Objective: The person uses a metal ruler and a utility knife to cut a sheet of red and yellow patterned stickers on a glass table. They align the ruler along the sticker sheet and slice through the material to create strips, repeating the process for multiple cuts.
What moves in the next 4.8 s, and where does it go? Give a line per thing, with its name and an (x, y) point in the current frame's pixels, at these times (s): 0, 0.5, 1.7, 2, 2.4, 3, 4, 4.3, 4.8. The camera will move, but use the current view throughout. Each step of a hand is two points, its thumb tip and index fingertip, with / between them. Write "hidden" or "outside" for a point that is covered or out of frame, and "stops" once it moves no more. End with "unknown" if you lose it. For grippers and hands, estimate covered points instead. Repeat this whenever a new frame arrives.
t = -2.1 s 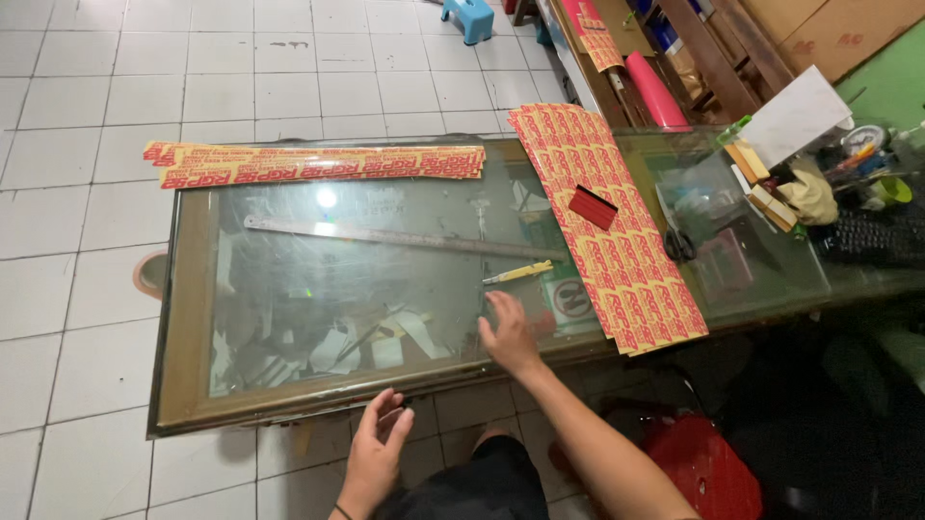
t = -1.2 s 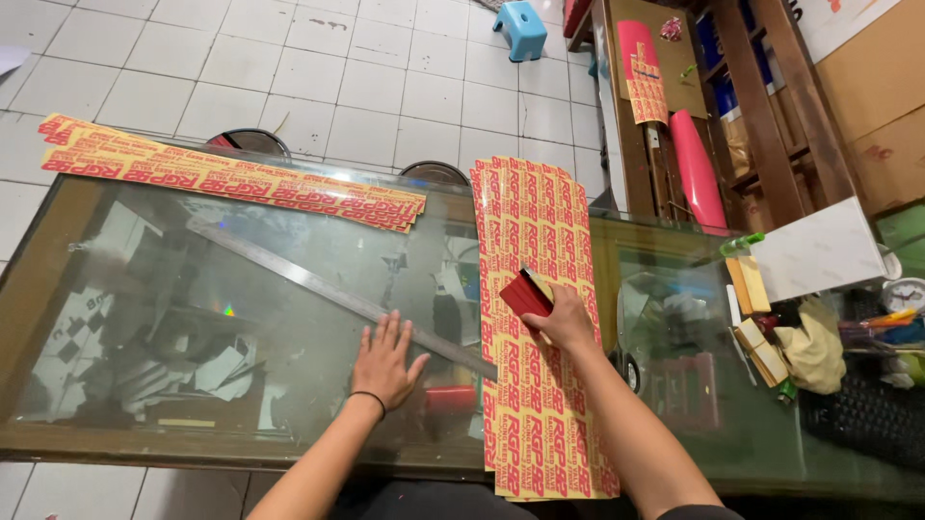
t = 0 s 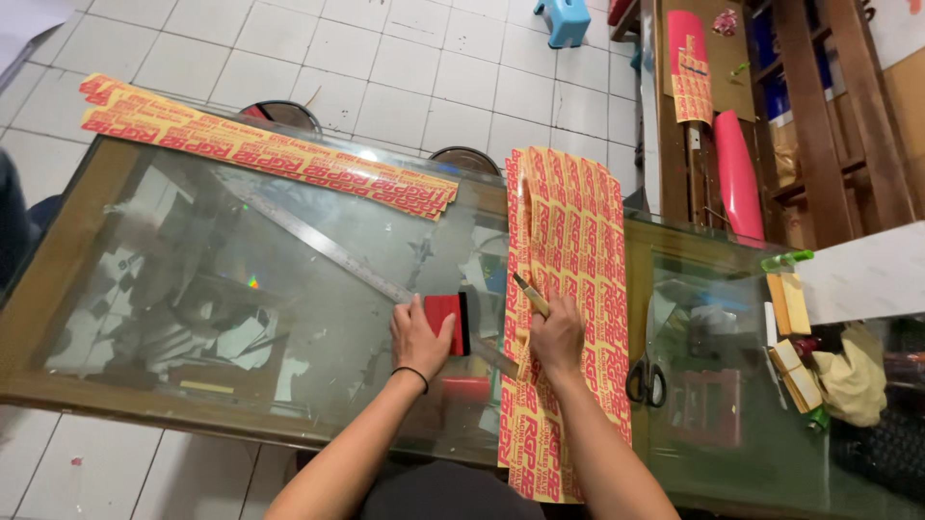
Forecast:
yellow utility knife: (533, 296) (342, 387) (479, 264) stops
red squeegee with black edge: (445, 324) (452, 304) (434, 301) (321, 346) (252, 317) (435, 366) (319, 340) (287, 310) (168, 283)
red and yellow sticker sheet: (575, 318) (356, 305) (215, 343) (215, 345) (207, 341) (207, 337) (213, 341) (232, 339) (247, 336)
left hand: (452, 318)/(419, 300) (208, 296)/(254, 285) (197, 360)/(170, 327) (199, 337)/(172, 297) (194, 333)/(165, 293) (193, 331)/(167, 292) (328, 332)/(319, 337) (296, 300)/(283, 306) (164, 262)/(167, 288)
right hand: (538, 309)/(548, 291) (363, 386)/(352, 350) (420, 299)/(428, 305) (313, 302)/(309, 308) (233, 301)/(259, 301) (422, 350)/(437, 354) (352, 367)/(372, 341) (357, 366)/(379, 340) (362, 365)/(382, 336)

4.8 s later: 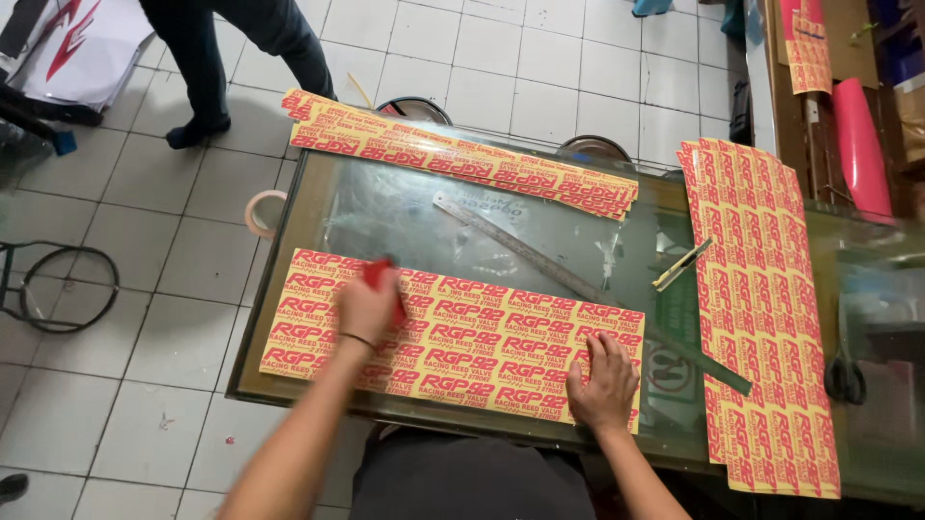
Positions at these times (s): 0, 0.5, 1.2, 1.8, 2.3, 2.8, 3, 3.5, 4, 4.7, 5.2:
yellow utility knife: (682, 264) (682, 264) (682, 264) (710, 243) (675, 329) (668, 325) (667, 326) (622, 339) (558, 319) (614, 313) (652, 356)
red squeegee with black edge: (384, 290) (249, 352) (614, 280) (635, 243) stops
long metal ruler: (584, 289) (584, 289) (584, 289) (584, 289) (570, 284) (565, 277) (565, 272) (492, 277) (443, 291) (451, 281) (459, 285)
red and yellow sticker sheet: (452, 338) (453, 336) (445, 338) (450, 343) (464, 349) (412, 390) (403, 389) (417, 349) (466, 326) (442, 310) (449, 310)
left hand: (391, 272)/(389, 296) (256, 336)/(234, 360) (562, 331)/(533, 318) (553, 369)/(516, 335) (506, 369)/(455, 350) (480, 381)/(433, 359) (418, 363)/(372, 354) (411, 323)/(357, 316) (463, 323)/(414, 307) (364, 250)/(316, 234) (365, 250)/(316, 235)
right hand: (575, 367)/(590, 339) (574, 364)/(587, 338) (618, 284)/(621, 274) (696, 260)/(707, 263) (668, 350)/(686, 348) (654, 346)/(659, 333) (650, 345)/(651, 325) (604, 354)/(603, 336) (555, 337)/(550, 310) (606, 316)/(605, 307) (639, 351)/(648, 347)

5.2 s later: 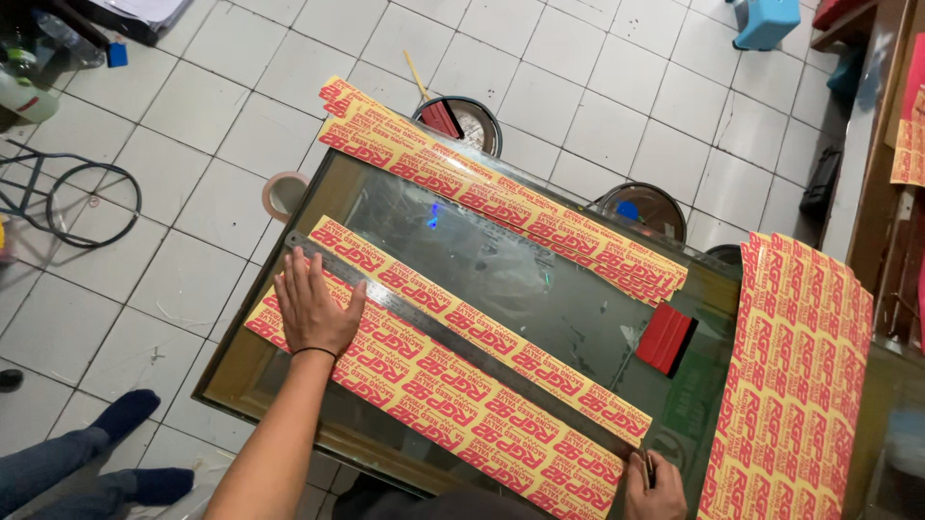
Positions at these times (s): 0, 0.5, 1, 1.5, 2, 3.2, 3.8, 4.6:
yellow utility knife: (646, 467) (616, 478) (611, 479) (611, 477) stops
long metal ruler: (455, 344) (440, 337) (434, 333) (437, 332) (436, 329) (459, 342) (458, 345) (452, 336)
red and yellow sticker sheet: (438, 370) (430, 357) (423, 359) (424, 360) (421, 358) (442, 374) (440, 375) (436, 365)
right hand: (634, 456)/(645, 453) (620, 480)/(626, 454) (616, 484)/(627, 455) (617, 484)/(627, 451) (619, 483)/(628, 449) (622, 481)/(629, 451) (622, 476)/(629, 451) (621, 484)/(628, 449)

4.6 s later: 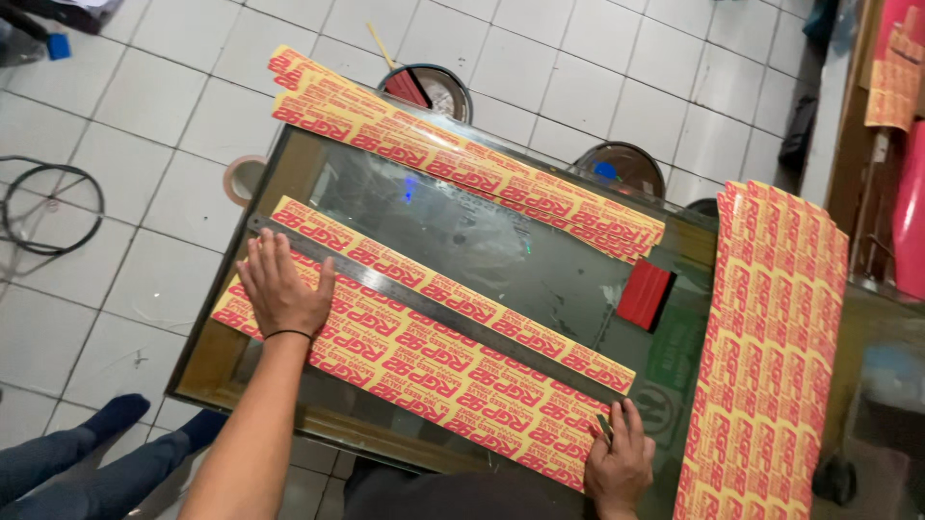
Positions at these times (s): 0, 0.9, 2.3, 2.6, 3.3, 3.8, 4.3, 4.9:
yellow utility knife: (606, 430) (602, 429) (388, 243) (295, 216) (319, 235) (393, 277) (390, 267) (457, 308)
long metal ruler: (431, 309) (421, 306) (407, 298) (396, 292) (412, 295) (404, 292) (429, 310) (439, 308)
red and yellow sticker sheet: (416, 339) (407, 331) (391, 327) (382, 325) (396, 325) (394, 328) (413, 339) (421, 344)
left hand: (328, 262)/(278, 235) (326, 262)/(280, 236) (369, 280)/(285, 235) (361, 279)/(281, 234) (325, 277)/(287, 232) (368, 271)/(286, 234) (440, 320)/(369, 282) (437, 313)/(371, 281)
right hand: (610, 439)/(614, 405) (607, 437)/(612, 402) (399, 259)/(396, 255) (307, 229)/(318, 228) (326, 247)/(338, 246) (404, 288)/(414, 287) (411, 278)/(418, 278) (470, 324)/(478, 320)

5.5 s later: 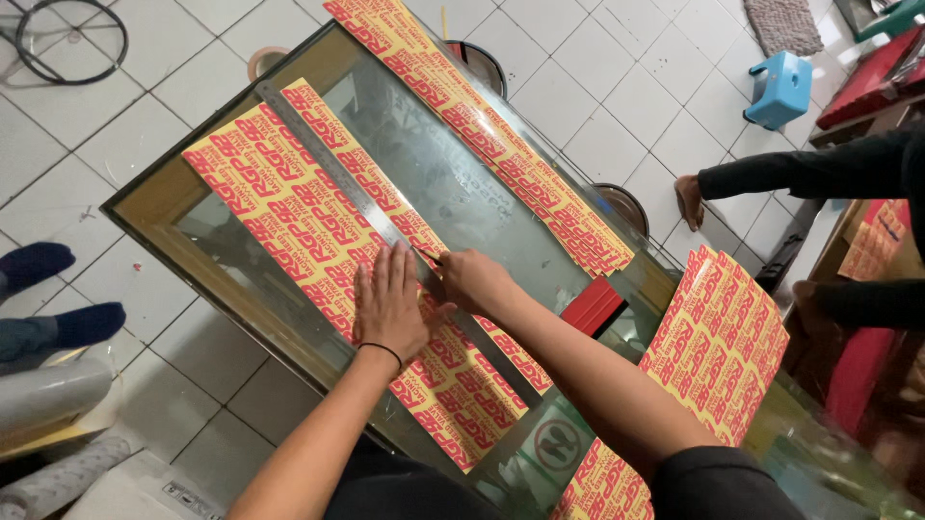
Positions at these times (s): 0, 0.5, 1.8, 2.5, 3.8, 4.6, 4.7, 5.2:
yellow utility knife: (431, 257) (430, 259) (484, 322) (488, 323) (565, 415) (509, 328) (516, 335) (562, 285)
long metal ruler: (397, 243) (393, 241) (417, 269) (416, 268) (417, 268) (416, 302) (396, 292) (396, 292)
red and yellow sticker sheet: (369, 267) (364, 265) (357, 260) (356, 259) (359, 261) (353, 278) stops
narrow red and yellow sticker strip: hidden hidden hidden hidden hidden (415, 245) (416, 246) (437, 186)
left hand: (423, 310)/(412, 251) (466, 327)/(406, 255) (502, 369)/(446, 300) (504, 371)/(446, 301) (501, 368)/(447, 303) (459, 322)/(438, 308) (407, 239)/(421, 272) (353, 95)/(356, 95)
right hand: (437, 278)/(447, 279) (440, 274)/(446, 281) (493, 345)/(502, 339) (503, 341)/(501, 341) (566, 433)/(566, 415) (502, 350)/(509, 338) (503, 359)/(503, 349) (550, 301)/(548, 297)

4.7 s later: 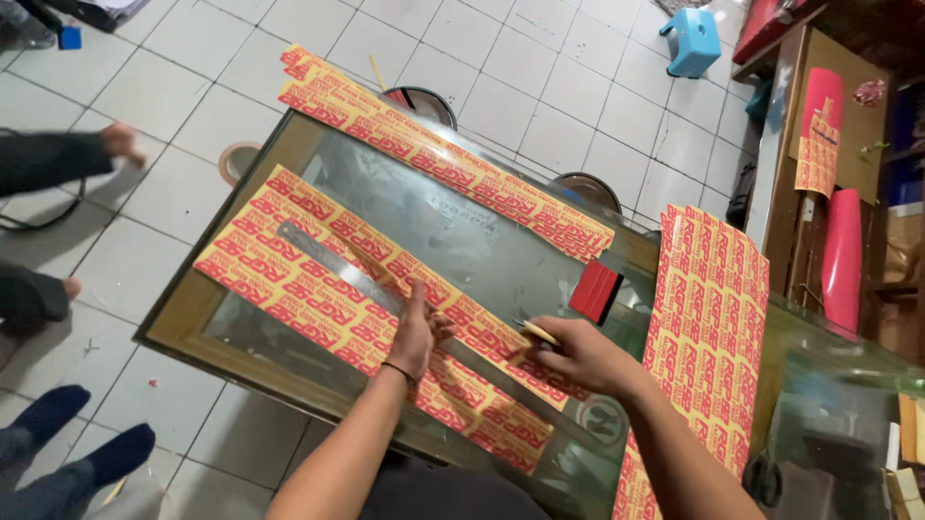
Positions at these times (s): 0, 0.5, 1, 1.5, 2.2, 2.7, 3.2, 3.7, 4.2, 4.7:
yellow utility knife: (541, 334) (562, 277) (418, 118) (417, 102) (538, 68) (546, 137) (586, 152) (617, 171) (548, 393) (523, 422)
long metal ruler: (434, 331) (434, 331) (434, 331) (434, 331) (434, 331) (434, 331) (434, 331) (412, 327) (413, 321) (404, 313)
narrow red and yellow sticker strip: (428, 285) (426, 225) (429, 166) (437, 156) (433, 168) (438, 166) (443, 175) stops
left hand: (418, 281)/(437, 305) (326, 169)/(328, 168) (357, 125)/(360, 122) (379, 134)/(382, 139) (350, 122)/(350, 131) (359, 124)/(347, 135) (423, 233)/(412, 225) (369, 292)/(361, 280) (318, 273)/(291, 238) (297, 249)/(264, 224)
right hand: (537, 358)/(533, 349) (557, 295)/(554, 291) (400, 131)/(413, 132) (400, 114)/(401, 118) (517, 84)/(522, 94) (539, 151)/(547, 144) (566, 163)/(568, 163) (590, 192)/(603, 179) (533, 391)/(544, 410) (526, 426)/(522, 400)

